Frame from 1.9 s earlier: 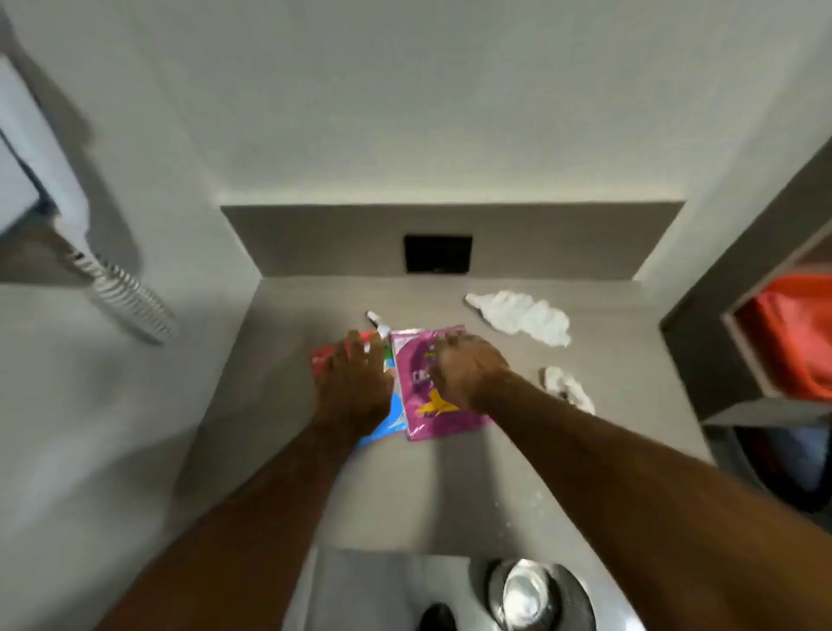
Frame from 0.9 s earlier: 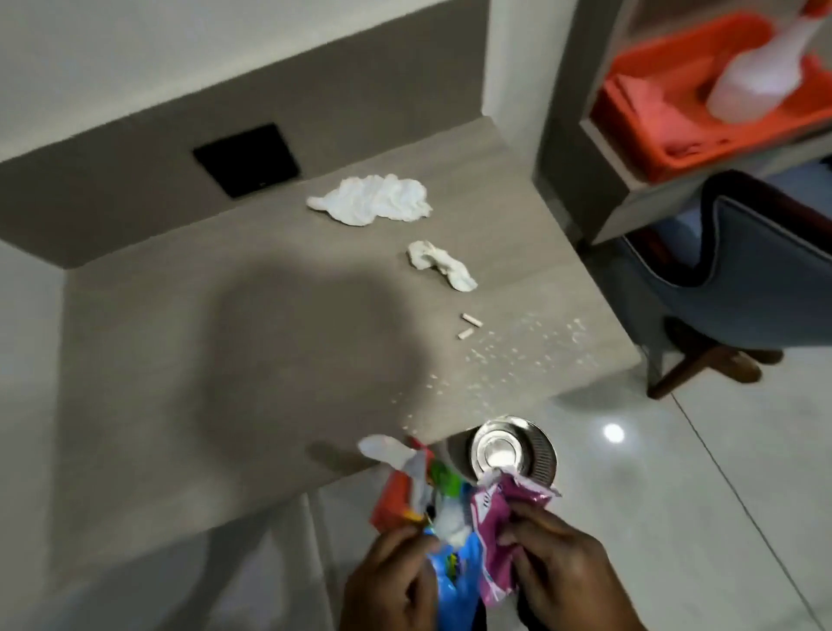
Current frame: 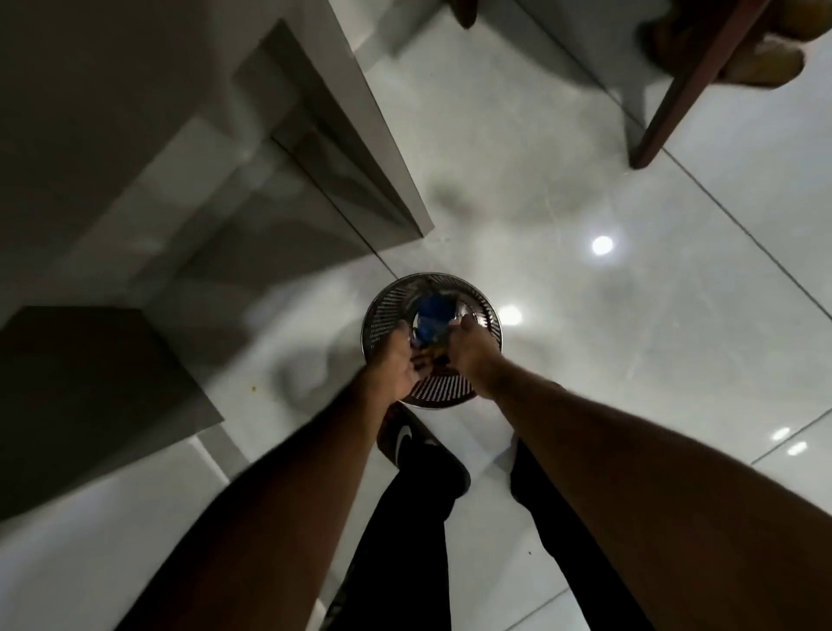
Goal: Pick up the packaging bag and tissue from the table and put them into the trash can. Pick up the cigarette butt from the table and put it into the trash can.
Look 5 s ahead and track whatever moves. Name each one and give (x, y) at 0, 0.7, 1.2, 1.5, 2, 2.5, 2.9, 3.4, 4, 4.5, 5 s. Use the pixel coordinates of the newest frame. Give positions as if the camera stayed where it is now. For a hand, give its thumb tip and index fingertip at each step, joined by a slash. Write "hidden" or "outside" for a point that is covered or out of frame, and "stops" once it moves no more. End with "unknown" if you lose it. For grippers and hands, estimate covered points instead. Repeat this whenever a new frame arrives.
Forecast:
large white tissue: outside outside outside outside hidden (426, 352) (434, 333) (422, 333) (408, 334) stops
small twisted tissue: hidden hidden hidden outside hidden (476, 353) (436, 345) stops
cigarette butt: hidden hidden hidden hidden hidden hidden hidden hidden hidden (527, 249) (465, 347)

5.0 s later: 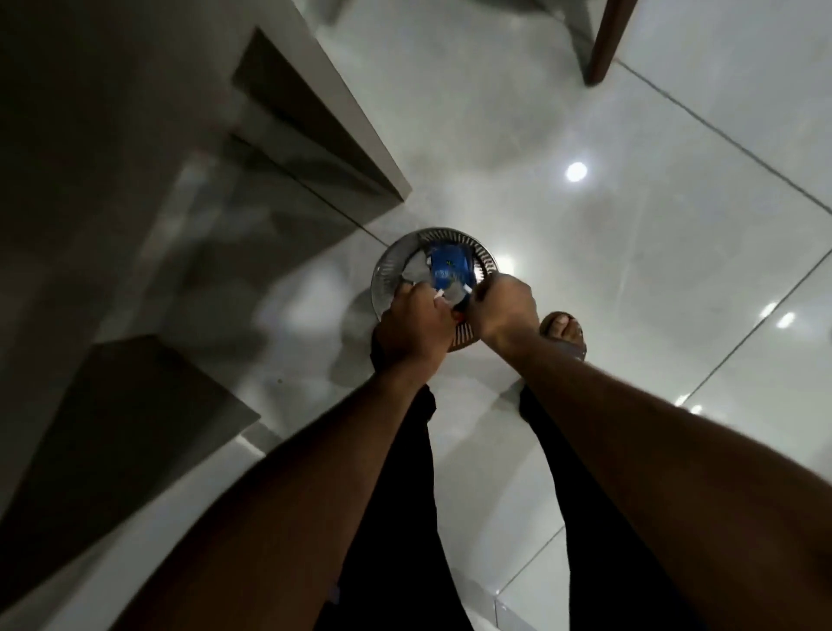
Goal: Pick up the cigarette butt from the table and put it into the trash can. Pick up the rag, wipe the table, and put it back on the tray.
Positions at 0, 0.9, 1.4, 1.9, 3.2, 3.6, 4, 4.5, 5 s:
coral pink rag: hidden hidden hidden hidden (476, 278) (491, 284) hidden outside outside
metal mesh trash can: (434, 286) (434, 286) hidden hidden (433, 290) (431, 284) (315, 400) outside outside

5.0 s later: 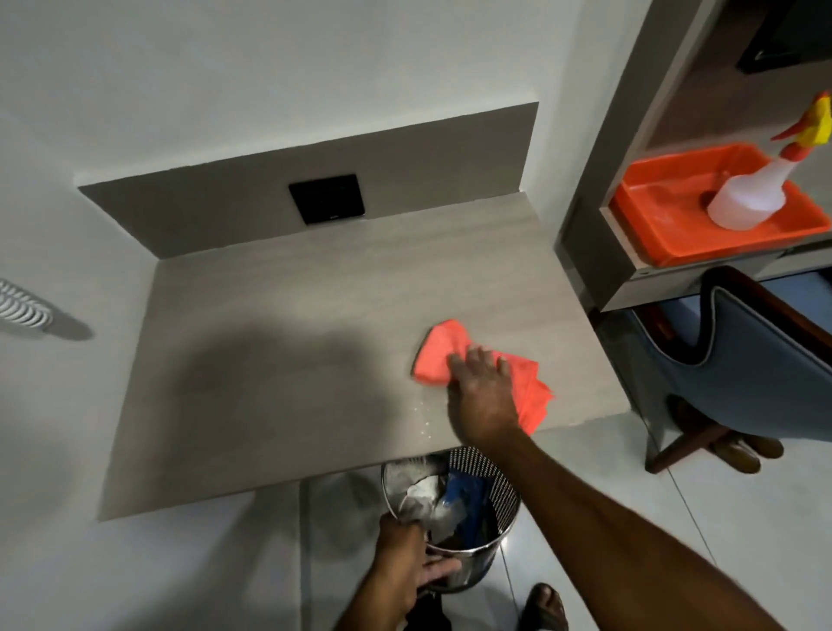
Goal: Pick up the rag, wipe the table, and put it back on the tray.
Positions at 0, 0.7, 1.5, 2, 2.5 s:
coral pink rag: (481, 373) (516, 500) (526, 516) (675, 434) (786, 212)
metal mesh trash can: (450, 507) (491, 522) (504, 549) (504, 549) hidden
left hand: (425, 518)/(435, 511) (481, 541)/(485, 541) (485, 505)/(491, 531) (681, 428)/(694, 423) (808, 134)/(799, 92)
right hand: (455, 398)/(452, 368) (528, 518)/(520, 502) (536, 555)/(539, 522) (600, 472)/(691, 444) (793, 246)/(805, 235)

